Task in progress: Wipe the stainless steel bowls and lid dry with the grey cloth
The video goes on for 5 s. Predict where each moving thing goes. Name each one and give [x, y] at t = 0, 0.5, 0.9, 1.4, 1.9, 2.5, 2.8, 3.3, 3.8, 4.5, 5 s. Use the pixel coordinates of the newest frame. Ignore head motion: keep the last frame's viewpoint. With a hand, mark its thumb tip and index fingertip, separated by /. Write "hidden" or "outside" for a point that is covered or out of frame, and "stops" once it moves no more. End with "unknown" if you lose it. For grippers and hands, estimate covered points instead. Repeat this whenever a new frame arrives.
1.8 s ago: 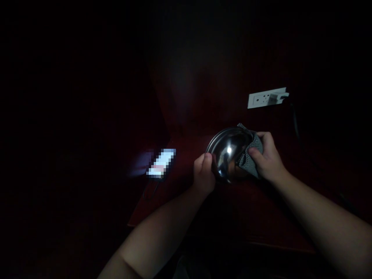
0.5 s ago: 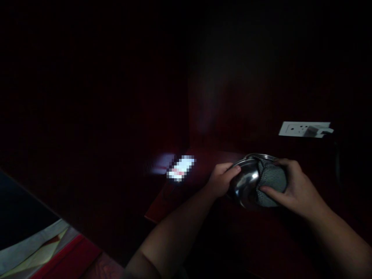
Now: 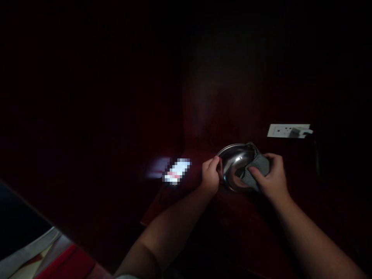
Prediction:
stainless steel bowl: [239, 167] [246, 168] [244, 173] [247, 175] [247, 175] [242, 168] [241, 170] [240, 171] [242, 174] [244, 171] [244, 171]
grey cloth: [255, 168] [264, 171] [261, 174] [260, 175] [258, 174] [261, 169] [260, 169] [259, 170] [258, 172] [261, 171] [261, 170]
left hand: [218, 155]/[220, 167] [224, 165]/[226, 174] [227, 169]/[226, 173] [234, 167]/[231, 173] [226, 161]/[227, 175] [220, 160]/[225, 170] [223, 163]/[226, 166] [223, 164]/[225, 171] [227, 165]/[228, 171] stops
right hand: [248, 167]/[263, 156] [256, 174]/[274, 160] [249, 180]/[268, 160] [248, 182]/[264, 161] [247, 179]/[263, 160] [253, 169]/[269, 159] [252, 170]/[268, 159] [250, 171]/[265, 160] [247, 178]/[261, 160] [250, 173]/[266, 159] [252, 172]/[269, 158]

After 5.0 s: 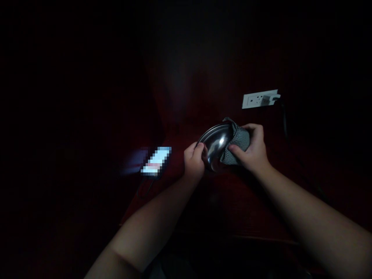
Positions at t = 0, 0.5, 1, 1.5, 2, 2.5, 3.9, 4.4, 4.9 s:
grey cloth: [237, 143] [238, 141] [240, 140] [236, 143] [239, 140] [241, 140] [242, 141] [244, 140] [245, 140]
left hand: [203, 144]/[206, 153] [204, 145]/[207, 154] [204, 144]/[207, 146] [207, 145]/[209, 151] [204, 146]/[208, 150] [207, 146]/[210, 149] [208, 141]/[216, 149] [204, 142]/[214, 146] [203, 142]/[213, 144]
right hand: [228, 147]/[243, 129] [231, 144]/[245, 131] [230, 144]/[247, 128] [227, 147]/[243, 130] [233, 141]/[247, 131] [233, 140]/[248, 131] [231, 146]/[247, 130] [235, 145]/[251, 129] [236, 144]/[252, 128]

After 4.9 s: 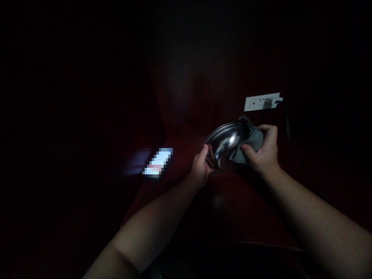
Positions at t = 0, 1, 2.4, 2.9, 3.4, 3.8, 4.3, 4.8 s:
right hand: [239, 146]/[256, 129] [237, 148]/[256, 130] [243, 143]/[258, 130] [245, 142]/[258, 130] stops

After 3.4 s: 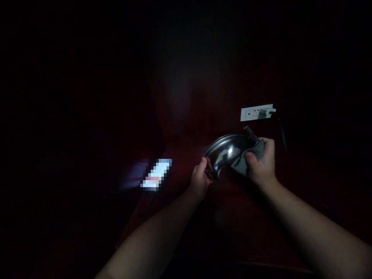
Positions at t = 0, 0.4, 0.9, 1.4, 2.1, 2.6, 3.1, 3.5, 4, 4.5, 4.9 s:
left hand: [205, 156]/[213, 156] [205, 156]/[214, 161] [206, 157]/[212, 164] [206, 157]/[212, 163] [206, 158]/[211, 163] [209, 157]/[211, 159] [209, 158]/[214, 164] [210, 158]/[218, 165] stops
right hand: [244, 153]/[255, 142] [243, 153]/[257, 142] [244, 155]/[258, 141] [244, 155]/[257, 142] [246, 155]/[258, 142] [243, 154]/[259, 141] [243, 155]/[257, 141] [245, 152]/[257, 142] [243, 153]/[257, 142] [237, 159]/[252, 143] [237, 155]/[248, 144]

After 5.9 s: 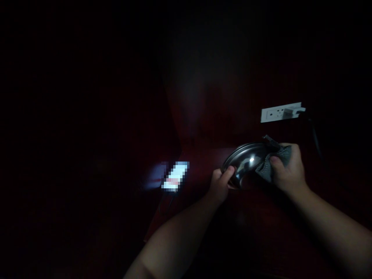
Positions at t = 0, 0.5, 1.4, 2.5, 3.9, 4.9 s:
stainless steel bowl: [250, 165] [252, 163] [250, 161] [250, 162] [244, 160] [249, 162]
left hand: [233, 166]/[237, 174] [231, 165]/[237, 170] [230, 165]/[234, 169] [229, 165]/[234, 169] [227, 162]/[231, 166] [232, 164]/[238, 171]
right hand: [269, 157]/[278, 148] [271, 156]/[280, 149] [271, 155]/[280, 148] [270, 155]/[279, 147] [272, 151]/[275, 149] [270, 152]/[286, 140]

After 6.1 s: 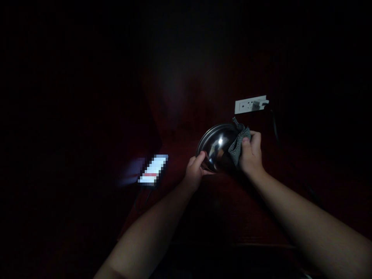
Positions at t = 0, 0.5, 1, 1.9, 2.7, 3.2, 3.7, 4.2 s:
left hand: [205, 150]/[211, 157] [207, 152]/[214, 157] [211, 156]/[212, 158] [201, 153]/[205, 155] [208, 162]/[208, 161] [203, 153]/[209, 155] [204, 153]/[210, 154] [210, 157]/[217, 161]
right hand: [244, 139]/[244, 135] [241, 139]/[244, 134] [243, 141]/[249, 133] [245, 144]/[250, 136] [239, 147]/[247, 135] [240, 145]/[246, 135] [241, 142]/[247, 134] [250, 138]/[249, 134]

